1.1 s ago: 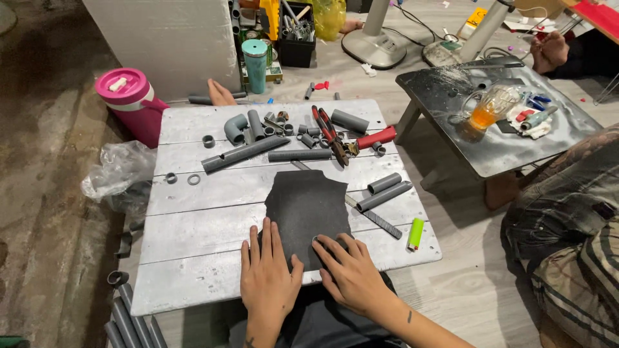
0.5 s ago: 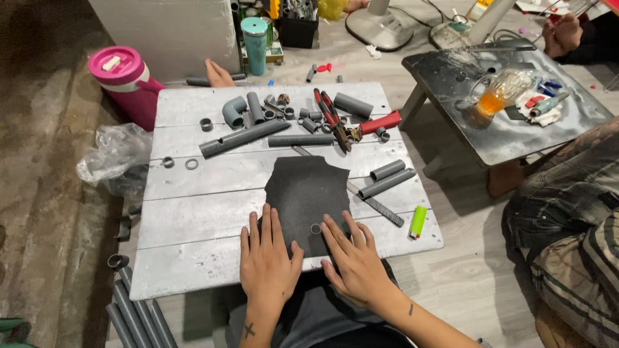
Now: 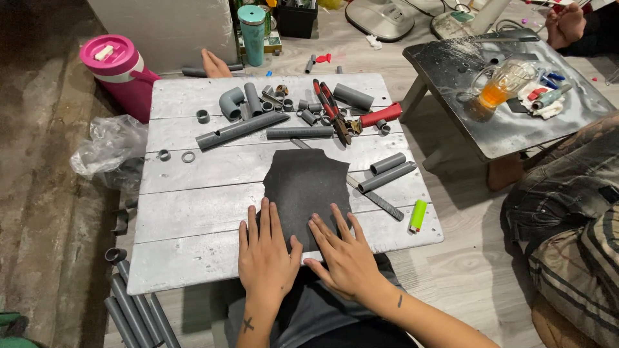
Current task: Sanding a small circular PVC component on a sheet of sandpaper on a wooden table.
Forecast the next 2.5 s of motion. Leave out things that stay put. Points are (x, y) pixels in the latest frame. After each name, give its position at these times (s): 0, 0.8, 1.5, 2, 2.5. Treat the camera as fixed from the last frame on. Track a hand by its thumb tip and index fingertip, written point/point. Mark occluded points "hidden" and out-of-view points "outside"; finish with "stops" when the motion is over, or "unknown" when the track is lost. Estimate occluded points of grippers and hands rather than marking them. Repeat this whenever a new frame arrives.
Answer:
right hand: (305, 261)/(309, 222) (328, 240)/(317, 209) (311, 224)/(305, 199) (310, 228)/(306, 200) (310, 229)/(301, 202)

